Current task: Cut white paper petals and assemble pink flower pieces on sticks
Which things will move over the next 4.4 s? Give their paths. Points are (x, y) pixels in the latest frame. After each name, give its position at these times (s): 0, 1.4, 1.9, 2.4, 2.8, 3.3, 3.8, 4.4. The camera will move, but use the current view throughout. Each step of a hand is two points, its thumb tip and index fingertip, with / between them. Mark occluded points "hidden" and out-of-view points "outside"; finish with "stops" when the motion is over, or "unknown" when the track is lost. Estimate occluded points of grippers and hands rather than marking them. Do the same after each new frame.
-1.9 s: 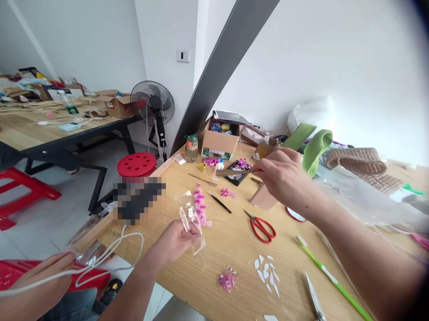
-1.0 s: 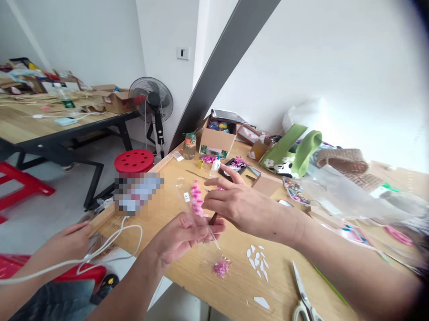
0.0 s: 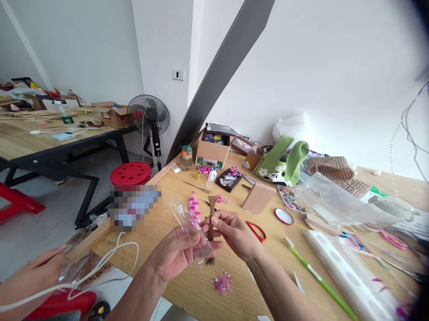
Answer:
bundle of thin brown wires: (211, 228) (202, 240) (204, 247) (209, 240) (224, 225) (241, 227) (233, 215) (242, 211)
clear plastic bag with small white label: (190, 228) (178, 230) (175, 227) (183, 232) (185, 223) (183, 218) (207, 230) (209, 232)
left hand: (201, 235)/(201, 243) (187, 232)/(191, 240) (183, 233)/(187, 242) (194, 245)/(198, 253) (199, 228)/(197, 236) (200, 228)/(200, 231) (225, 245)/(228, 251) (229, 253)/(227, 261)
right hand: (212, 218)/(209, 226) (203, 242)/(208, 255) (206, 251)/(212, 263) (211, 242)/(211, 253) (224, 229)/(225, 238) (237, 209)/(237, 218) (232, 205)/(231, 213) (245, 201)/(242, 206)

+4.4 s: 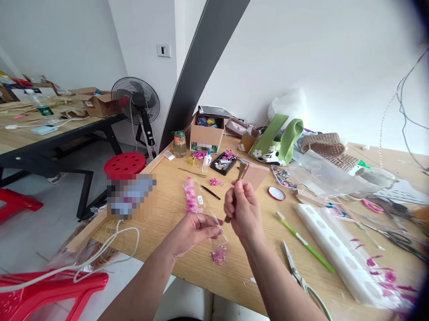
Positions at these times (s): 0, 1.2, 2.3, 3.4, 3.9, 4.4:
bundle of thin brown wires: (235, 191) (217, 222) (216, 222) (216, 221) (221, 220) (219, 223)
clear plastic bag with small white label: (203, 212) (181, 196) (181, 195) (182, 195) (180, 198) (179, 219)
left hand: (223, 229)/(221, 236) (199, 199)/(197, 203) (199, 197)/(196, 203) (202, 199)/(202, 204) (195, 198)/(193, 202) (183, 228)/(174, 240)
right hand: (237, 180)/(235, 186) (224, 227)/(222, 233) (221, 229)/(224, 233) (223, 228)/(224, 232) (228, 226)/(229, 233) (227, 229)/(225, 235)

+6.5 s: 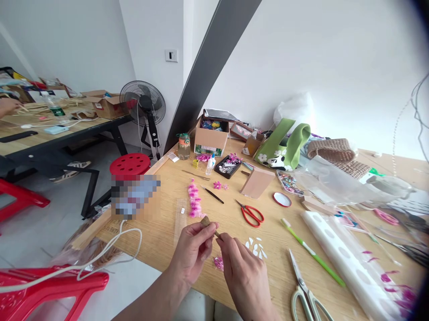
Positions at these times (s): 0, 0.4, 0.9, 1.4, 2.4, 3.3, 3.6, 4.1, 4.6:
bundle of thin brown wires: (217, 235) (216, 235) (214, 237) (204, 268) (204, 268) (202, 263) (204, 239) (200, 235) (210, 228)
left hand: (217, 225)/(219, 228) (214, 224)/(217, 226) (211, 220)/(215, 227) (214, 235)/(215, 256) (219, 238)/(219, 257) (219, 235)/(217, 256) (203, 215)/(205, 217) (194, 212)/(194, 211) (187, 220)/(189, 209)
right hand: (225, 245)/(219, 240) (224, 246)/(218, 242) (215, 249)/(211, 236) (213, 239)/(209, 233) (215, 229)/(214, 240) (215, 224)/(213, 226) (205, 239)/(200, 236) (206, 248)/(205, 262) (217, 245)/(218, 262)

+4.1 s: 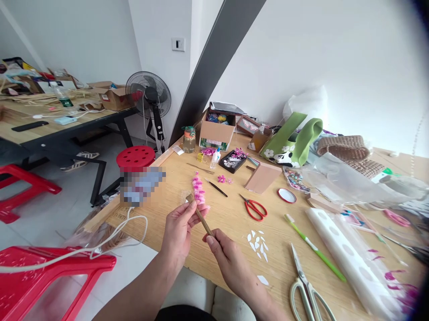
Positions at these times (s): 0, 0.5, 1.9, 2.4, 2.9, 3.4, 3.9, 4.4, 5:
bundle of thin brown wires: (204, 224) (214, 218) (210, 223) (210, 226) (206, 233) (212, 246) (240, 231) (232, 239) (238, 244)
clear plastic bag with small white label: (185, 198) (185, 198) (185, 198) (184, 230) (188, 253) (200, 260) (201, 258) (206, 234) (206, 217)
left hand: (199, 202)/(199, 202) (192, 210)/(193, 200) (184, 249)/(191, 247) (194, 253)/(198, 252) (203, 268)/(207, 253) (211, 269)/(210, 276) (200, 262)/(202, 279) (209, 240)/(214, 238) (219, 236)/(216, 220)
right hand: (209, 236)/(208, 249) (221, 234)/(220, 250) (211, 234)/(204, 247) (212, 237)/(206, 252) (212, 250)/(210, 267) (222, 267)/(217, 282) (240, 251)/(228, 259) (236, 262)/(224, 268) (243, 266)/(231, 273)

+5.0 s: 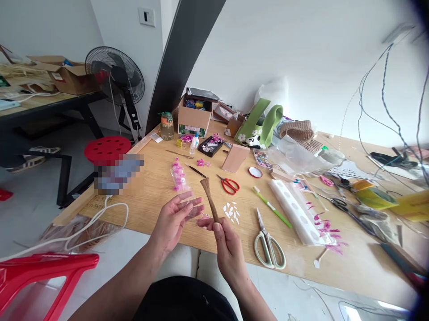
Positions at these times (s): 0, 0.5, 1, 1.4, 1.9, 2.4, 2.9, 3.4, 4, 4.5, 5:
bundle of thin brown wires: (212, 208) (214, 207) (216, 208) (217, 208) (215, 209) (213, 209) (210, 220) (208, 229) (207, 230) (205, 228) (204, 226)
clear plastic bag with small white label: (184, 190) (185, 190) (181, 189) (182, 190) (183, 193) (185, 202) (177, 192) (172, 188) (171, 186) (172, 187) (182, 198)
left hand: (196, 204)/(194, 193) (198, 202)/(194, 193) (202, 207)/(195, 194) (202, 206)/(196, 195) (202, 209)/(194, 196) (199, 207)/(193, 198) (191, 199)/(184, 189) (188, 194)/(181, 186) (191, 195)/(181, 185) (193, 197)/(184, 187) (196, 202)/(189, 191)
right hand: (216, 223)/(207, 231) (217, 222)/(209, 230) (219, 223)/(210, 230) (219, 224)/(211, 232) (218, 225)/(212, 232) (217, 224)/(209, 232) (218, 236)/(209, 243) (218, 247)/(213, 253) (217, 250)/(214, 261) (214, 247)/(211, 259) (212, 243)/(208, 257)

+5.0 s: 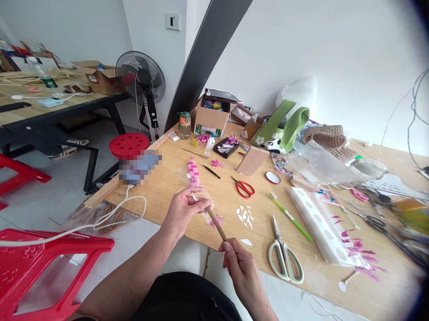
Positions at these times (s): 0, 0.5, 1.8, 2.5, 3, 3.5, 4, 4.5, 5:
bundle of thin brown wires: (218, 226) (217, 224) (209, 219) (207, 208) (201, 204) (201, 203) (200, 197) stops
clear plastic bag with small white label: (198, 195) (205, 206) (194, 185) (200, 192) (196, 192) (195, 190) (196, 188) (194, 191) (198, 194)
left hand: (213, 200)/(205, 189) (219, 213)/(211, 196) (212, 206)/(204, 195) (221, 214)/(213, 202) (214, 207)/(208, 196) (216, 209)/(209, 198) (219, 212)/(214, 202) (209, 197)/(208, 201) (213, 201)/(211, 205)
right hand: (226, 243)/(220, 256) (223, 238)/(219, 253) (224, 243)/(223, 254) (219, 233)/(220, 241) (212, 243)/(238, 224) (216, 227)/(217, 220) (218, 222)/(215, 222) stops

